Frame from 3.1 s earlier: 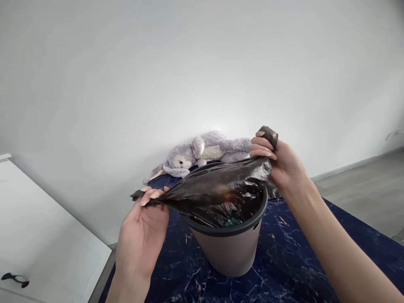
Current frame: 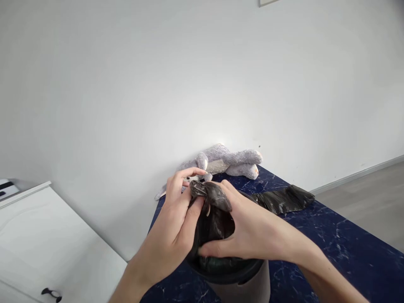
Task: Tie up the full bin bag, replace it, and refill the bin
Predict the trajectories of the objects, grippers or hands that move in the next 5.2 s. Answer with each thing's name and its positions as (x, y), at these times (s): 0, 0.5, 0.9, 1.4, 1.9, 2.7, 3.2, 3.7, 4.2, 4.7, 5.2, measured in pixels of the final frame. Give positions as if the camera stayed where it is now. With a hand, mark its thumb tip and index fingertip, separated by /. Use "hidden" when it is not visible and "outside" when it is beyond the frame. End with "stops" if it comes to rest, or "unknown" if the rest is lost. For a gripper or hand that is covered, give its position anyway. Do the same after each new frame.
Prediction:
full black bin bag: (218, 223) (259, 233) (224, 229) (218, 239) (214, 227) (219, 207) (221, 236) (219, 240) (215, 240) (215, 236) (217, 236)
left hand: (199, 196)/(217, 182) (247, 232)/(262, 217) (225, 235)/(212, 197) (207, 223)/(220, 228) (200, 198)/(211, 202) (214, 214)/(222, 220) (223, 215)/(227, 233) (213, 207)/(211, 207) (214, 189)/(215, 199) (201, 189)/(196, 201) (184, 194)/(179, 205)

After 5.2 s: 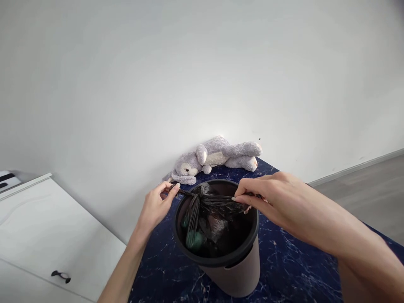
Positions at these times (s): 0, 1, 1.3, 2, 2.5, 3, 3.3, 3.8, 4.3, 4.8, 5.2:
full black bin bag: (211, 223) (189, 234) (191, 225) (351, 174) (364, 264) hidden hidden hidden hidden hidden hidden
empty black bin bag: (268, 211) (268, 211) (268, 211) (268, 211) (268, 211) (268, 211) (268, 211) (260, 195) (253, 180) hidden outside
left hand: (181, 185)/(176, 195) (175, 248)/(181, 255) (187, 261)/(192, 268) (188, 265)/(193, 269) (190, 265)/(195, 267) (191, 270)/(195, 273) (191, 270)/(195, 273) (191, 270)/(196, 274) (191, 273)/(195, 277) outside outside
right hand: (236, 197)/(243, 209) (212, 186)/(207, 186) (207, 180)/(204, 180) (345, 124)/(335, 123) (309, 209)/(299, 203) outside/(276, 292) (275, 233)/(259, 221) unknown

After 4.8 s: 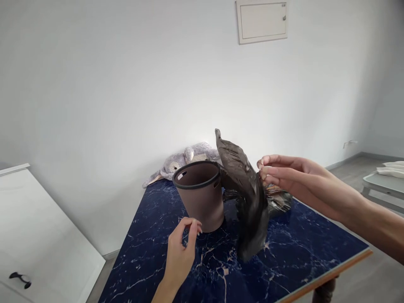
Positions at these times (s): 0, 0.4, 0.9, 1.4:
empty black bin bag: (247, 194) (238, 212) (240, 217) (235, 258)
left hand: (195, 222)/(200, 230) (249, 224)/(246, 219) (259, 253)/(256, 259) (241, 231)/(232, 245)
right hand: (263, 169)/(258, 168) (246, 210)/(246, 202) (256, 226)/(256, 233) outside

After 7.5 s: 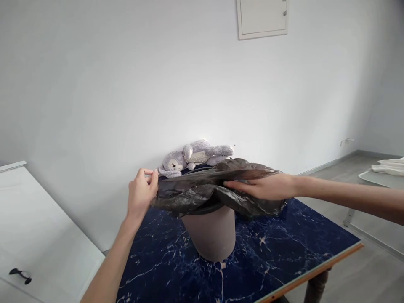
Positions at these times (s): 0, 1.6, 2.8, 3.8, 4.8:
mauve plastic bin: (211, 227) (211, 227) (212, 233) (235, 170) (238, 169)
empty black bin bag: (215, 190) (201, 187) (200, 210) (229, 155) (236, 154)
right hand: (233, 187)/(223, 186) (227, 166)/(225, 170) (213, 221)/(211, 207) (232, 158)/(233, 145) (228, 249)/(222, 229)

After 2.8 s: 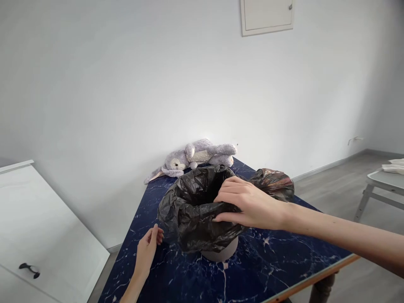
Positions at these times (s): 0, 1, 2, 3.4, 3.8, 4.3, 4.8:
mauve plastic bin: (215, 231) (237, 169) (241, 167) stops
empty black bin bag: (202, 209) (232, 153) (239, 152) stops
left hand: (160, 224)/(164, 236) (166, 227)/(168, 241) (171, 230)/(173, 242) (200, 250)/(195, 255) (200, 249)/(197, 257) (199, 253)/(197, 263) (196, 253)/(194, 261)
right hand: (215, 220)/(213, 206) (235, 156)/(236, 144) (230, 248)/(224, 228) (227, 250)/(219, 228) (231, 246)/(223, 229) (242, 253)/(229, 242) (264, 193)/(255, 186)

